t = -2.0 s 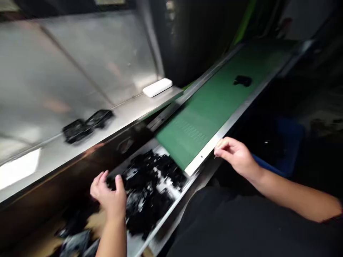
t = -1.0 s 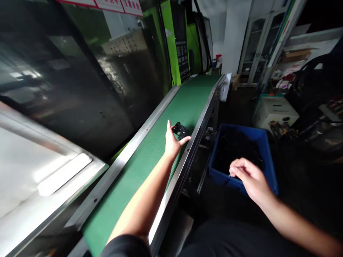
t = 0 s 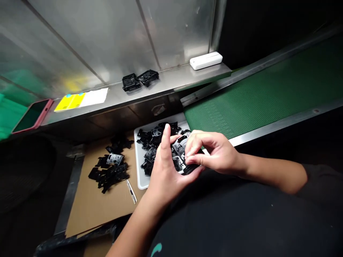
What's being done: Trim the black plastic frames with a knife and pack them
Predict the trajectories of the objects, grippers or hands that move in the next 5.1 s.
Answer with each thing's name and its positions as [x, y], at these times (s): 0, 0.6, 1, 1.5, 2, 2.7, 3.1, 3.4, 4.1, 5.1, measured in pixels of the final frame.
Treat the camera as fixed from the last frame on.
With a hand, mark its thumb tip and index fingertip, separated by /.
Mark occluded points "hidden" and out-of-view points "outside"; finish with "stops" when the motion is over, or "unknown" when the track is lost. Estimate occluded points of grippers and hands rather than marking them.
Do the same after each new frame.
small metal knife blade: [186, 159] [130, 179] [131, 183] [174, 170] [184, 171] [175, 160] [160, 175] [157, 177] [157, 173] [132, 180]
black plastic frame: [183, 151] [140, 167] [142, 170] [109, 163] hidden hidden hidden hidden hidden hidden
black plastic frame: hidden hidden hidden hidden [187, 143] [164, 174] [158, 189] [156, 191] [136, 178] [140, 172]
left hand: [200, 166]/[166, 125] [154, 179]/[130, 143] [147, 181]/[133, 156] [117, 158]/[105, 155] [194, 149]/[183, 133] [169, 188]/[164, 150] [153, 187]/[161, 169] [148, 186]/[161, 180] [132, 176]/[140, 174] [138, 170]/[146, 171]
right hand: [185, 164]/[194, 162] [126, 184]/[137, 183] [129, 185]/[136, 186] [169, 172]/[174, 174] [183, 169]/[187, 172] [175, 160]/[181, 161] [162, 176]/[167, 176] [157, 178]/[164, 177] [156, 175]/[161, 175] [127, 187]/[138, 183]

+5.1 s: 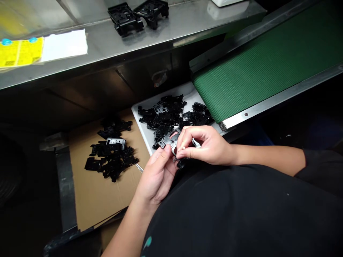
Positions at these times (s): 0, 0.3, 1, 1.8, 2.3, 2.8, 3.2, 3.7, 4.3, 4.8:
small metal knife blade: [177, 152] [177, 159] [216, 131] [246, 123] [232, 113] [205, 126] [240, 115] [253, 115] [245, 114] [225, 123]
black plastic frame: [173, 145] [169, 149] [105, 151] hidden hidden hidden hidden hidden hidden hidden
black plastic frame: hidden hidden hidden [197, 113] [204, 122] [169, 137] [108, 147] hidden hidden hidden
black plastic frame: hidden hidden hidden hidden hidden hidden hidden [195, 109] [200, 128] [186, 148]
left hand: [171, 143]/[180, 143] [173, 146]/[176, 152] [105, 146]/[101, 148] [200, 112]/[198, 114] [194, 115]/[207, 110] [159, 129]/[161, 119] [120, 144]/[102, 137] [203, 103]/[201, 99] [190, 118]/[200, 120] [178, 129]/[189, 131]
right hand: [176, 161]/[184, 155] [176, 166]/[183, 164] [215, 132]/[221, 134] [246, 122]/[250, 125] [233, 118]/[240, 116] [207, 129]/[215, 128] [242, 110]/[248, 114] [255, 113]/[260, 115] [246, 112]/[251, 116] [224, 121]/[231, 123]

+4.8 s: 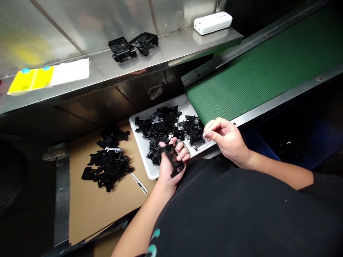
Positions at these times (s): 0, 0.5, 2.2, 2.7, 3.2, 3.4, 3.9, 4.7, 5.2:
small metal knife blade: [205, 136] [207, 135] [168, 144] [162, 156] [203, 129] [211, 128] [228, 126] [197, 133] [164, 158]
black plastic frame: [173, 159] hidden [167, 160] [162, 165] [101, 163] hidden hidden hidden hidden
black plastic frame: hidden hidden hidden hidden hidden hidden [192, 126] [177, 144] [169, 153]
right hand: [204, 134]/[210, 136] [207, 132]/[212, 134] [168, 146]/[176, 146] [161, 157]/[169, 158] [202, 124]/[208, 126] [211, 124]/[217, 127] [229, 120]/[233, 125] [198, 133]/[207, 133] [165, 161]/[173, 160]

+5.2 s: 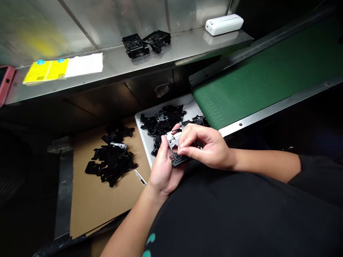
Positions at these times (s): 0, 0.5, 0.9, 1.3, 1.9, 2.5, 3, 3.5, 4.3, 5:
small metal knife blade: [178, 150] [217, 132] [222, 131] [231, 131] [201, 129] [188, 138] [184, 145] [203, 120] [224, 130] [246, 118]
black plastic frame: [178, 148] [114, 146] hidden hidden hidden hidden hidden hidden hidden hidden
black plastic frame: hidden hidden [201, 135] [202, 132] [188, 147] [180, 154] [179, 157] hidden hidden hidden
black plastic frame: hidden hidden hidden hidden hidden hidden hidden hidden [182, 128] [191, 143]
left hand: [165, 134]/[179, 125] [127, 143]/[115, 134] [204, 129]/[205, 129] [202, 129]/[202, 124] [175, 132]/[192, 126] [166, 139]/[185, 131] [164, 140]/[181, 135] unknown
right hand: [180, 153]/[187, 152] [216, 129]/[222, 131] [223, 131]/[228, 132] [232, 130]/[236, 133] [204, 131]/[209, 132] [188, 139]/[197, 139] [185, 147]/[193, 146] [203, 122]/[211, 123] [226, 131]/[231, 133] [246, 114]/[250, 118]

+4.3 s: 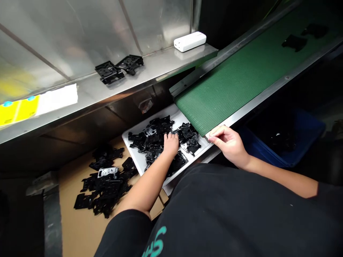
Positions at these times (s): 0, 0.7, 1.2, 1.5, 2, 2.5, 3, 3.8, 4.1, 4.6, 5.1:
small metal knife blade: [207, 138] [223, 123] [228, 134] [232, 135] [224, 136] [212, 141] [228, 140] [227, 126] [216, 131] [205, 147] [193, 155]
black plastic frame: [173, 138] [181, 154] [221, 153] [224, 156] [176, 164] [92, 184] hidden hidden hidden hidden hidden
black plastic frame: hidden hidden hidden hidden hidden hidden [186, 132] [198, 144] [205, 150] [204, 156] [196, 163]
left hand: [182, 141]/[179, 135] [177, 142]/[177, 144] [208, 143]/[208, 135] [211, 145]/[214, 138] [177, 161]/[168, 154] [104, 167]/[94, 166] [195, 137]/[189, 122] [180, 134]/[196, 127] [180, 141]/[206, 133] [180, 145]/[205, 138] [174, 150]/[199, 146]
right hand: [209, 138]/[214, 140] [223, 120]/[227, 122] [231, 136]/[233, 136] [235, 136]/[238, 137] [226, 136]/[229, 136] [212, 140]/[217, 142] [229, 137]/[233, 140] [228, 126]/[233, 127] [218, 131]/[222, 131] [207, 150]/[207, 147] [197, 155]/[198, 155]

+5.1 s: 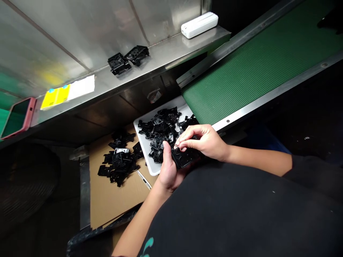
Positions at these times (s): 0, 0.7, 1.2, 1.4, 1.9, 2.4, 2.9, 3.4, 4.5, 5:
small metal knife blade: [177, 146] [153, 155] [207, 133] [213, 134] [234, 132] [215, 127] [182, 155] [167, 146] [205, 139] [218, 140]
black plastic frame: [184, 154] [164, 165] hidden hidden hidden hidden hidden hidden hidden hidden
black plastic frame: hidden hidden hidden hidden [195, 131] [189, 144] [179, 155] [168, 165] hidden hidden
black plastic frame: hidden hidden hidden hidden hidden hidden hidden hidden [179, 129] [193, 123]
left hand: [165, 139]/[191, 139] [146, 152]/[168, 147] [132, 141]/[118, 135] [176, 137]/[177, 131] [202, 132]/[199, 124] [173, 135]/[193, 131] [164, 145]/[183, 140] [142, 155]/[174, 148] [139, 142]/[128, 135] [195, 128]/[193, 121]
right hand: [180, 146]/[182, 146] [154, 156]/[161, 156] [207, 129]/[210, 131] [213, 132]/[216, 134] [236, 130]/[238, 132] [215, 126]/[219, 128] [182, 157]/[188, 156] [169, 145]/[177, 146] [206, 137]/[211, 140] [220, 138]/[223, 141]

